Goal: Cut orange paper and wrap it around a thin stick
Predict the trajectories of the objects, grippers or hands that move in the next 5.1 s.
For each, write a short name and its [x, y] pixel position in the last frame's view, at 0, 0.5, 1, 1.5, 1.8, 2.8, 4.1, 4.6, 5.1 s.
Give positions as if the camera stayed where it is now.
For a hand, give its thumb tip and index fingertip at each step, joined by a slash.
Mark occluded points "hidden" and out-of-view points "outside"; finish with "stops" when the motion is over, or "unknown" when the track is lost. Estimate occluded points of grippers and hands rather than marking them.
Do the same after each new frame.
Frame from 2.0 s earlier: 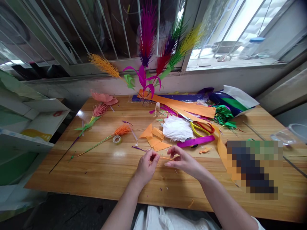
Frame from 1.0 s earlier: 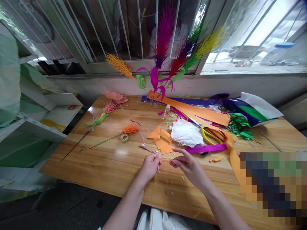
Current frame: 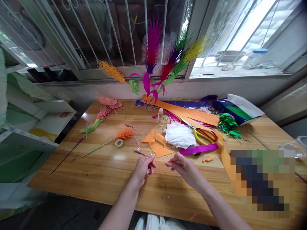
thin twisted orange paper spike: [160, 162] [144, 136] hidden hidden hidden hidden hidden hidden hidden
orange paper triangle: [155, 147] [155, 147] [155, 147] [156, 147] [160, 147] [169, 165] stops
crumpled white tissue: [180, 135] [180, 135] [180, 135] [180, 135] [180, 135] [179, 133] [184, 136] [186, 136] [188, 135]
left hand: [154, 154]/[154, 166] [145, 135]/[146, 139] [144, 140]/[139, 131] [151, 142]/[148, 141] [159, 148]/[158, 148] [167, 142]/[164, 145] [177, 136]/[177, 140] [180, 138]/[176, 143] [182, 133]/[180, 141]
right hand: [169, 164]/[173, 165] [172, 161]/[172, 160] [173, 163]/[172, 164] [173, 163]/[173, 164] [177, 160]/[178, 152] [178, 142]/[179, 140] [177, 143]/[176, 137] [178, 141]/[177, 143] [182, 137]/[183, 143]

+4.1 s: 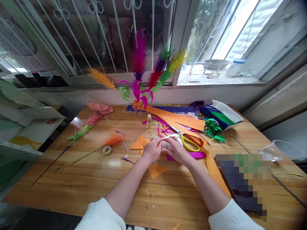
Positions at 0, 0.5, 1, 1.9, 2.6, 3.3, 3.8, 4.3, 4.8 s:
small white tissue piece: hidden hidden hidden [158, 155] [154, 165] [150, 167] [149, 166] [149, 165] [147, 162]
left hand: [162, 142]/[163, 146] [165, 144]/[162, 149] [167, 139]/[165, 147] [157, 152]/[161, 157] [152, 163]/[155, 165] [148, 163]/[148, 167] [149, 163]/[152, 165] [148, 161]/[149, 166] [147, 160]/[149, 160]
right hand: [163, 150]/[162, 143] [164, 147]/[164, 149] [167, 143]/[168, 149] [161, 156]/[159, 154] [157, 165]/[156, 159] [153, 168]/[153, 167] [152, 166]/[151, 165] [184, 147]/[185, 144] [191, 145]/[191, 145]

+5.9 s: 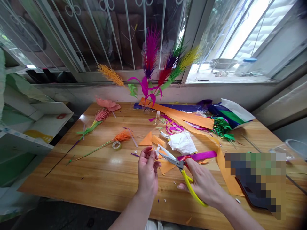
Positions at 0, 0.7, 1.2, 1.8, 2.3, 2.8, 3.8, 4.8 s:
small white tissue piece: [157, 153] [148, 153] [149, 152] [153, 156] [153, 158] [157, 162] [167, 168] [163, 170]
scissors with yellow and red handles: [184, 169] [173, 167] [174, 168] [198, 142] [195, 138] [197, 139] stops
left hand: [155, 151]/[151, 149] [152, 153]/[146, 151] [152, 154]/[147, 152] [152, 153]/[152, 153] [154, 155]/[155, 165] [160, 159]/[162, 168] [165, 165]/[165, 176] [158, 169]/[162, 165]
right hand: [182, 181]/[185, 171] [170, 175]/[177, 168] [172, 173]/[181, 173] [195, 143]/[202, 146] [195, 139]/[198, 136] [162, 169]/[163, 175] [170, 169]/[168, 169] [168, 170]/[166, 172]

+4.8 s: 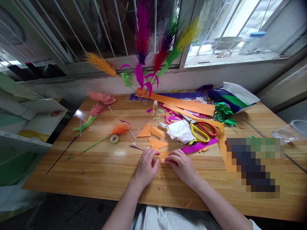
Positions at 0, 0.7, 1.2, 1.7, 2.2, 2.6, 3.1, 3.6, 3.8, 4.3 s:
left hand: [157, 160]/[161, 155] [161, 164]/[164, 161] stops

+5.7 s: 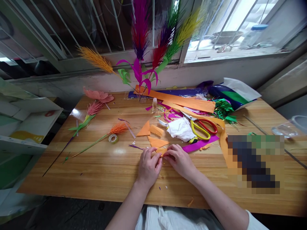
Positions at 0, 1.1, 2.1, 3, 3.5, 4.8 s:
orange paper triangle: [162, 152] [162, 152] [163, 149] [164, 144] [168, 150] [169, 165]
left hand: [159, 159]/[162, 155] [160, 165]/[167, 152] [162, 166]/[166, 150] [164, 163]/[165, 145] unknown
right hand: [166, 156]/[164, 157] [168, 155]/[167, 154] [169, 153]/[167, 151] [170, 151]/[167, 147] [169, 149]/[168, 148] [168, 162]/[163, 171]

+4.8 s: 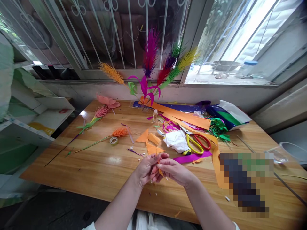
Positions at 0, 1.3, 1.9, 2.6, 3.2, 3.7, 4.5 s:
orange paper triangle: [160, 169] [159, 167] [159, 168] [158, 169] [161, 165] [162, 159] [161, 155]
left hand: [159, 156]/[168, 157] [158, 154]/[161, 155] [157, 155]/[160, 155] [154, 154]/[156, 155] [155, 158]/[157, 155] unknown
right hand: [159, 165]/[153, 173] [157, 165]/[154, 175] [157, 165]/[153, 176] [156, 166]/[152, 176] [162, 167]/[161, 178] [163, 155]/[160, 166] [161, 154]/[162, 156]

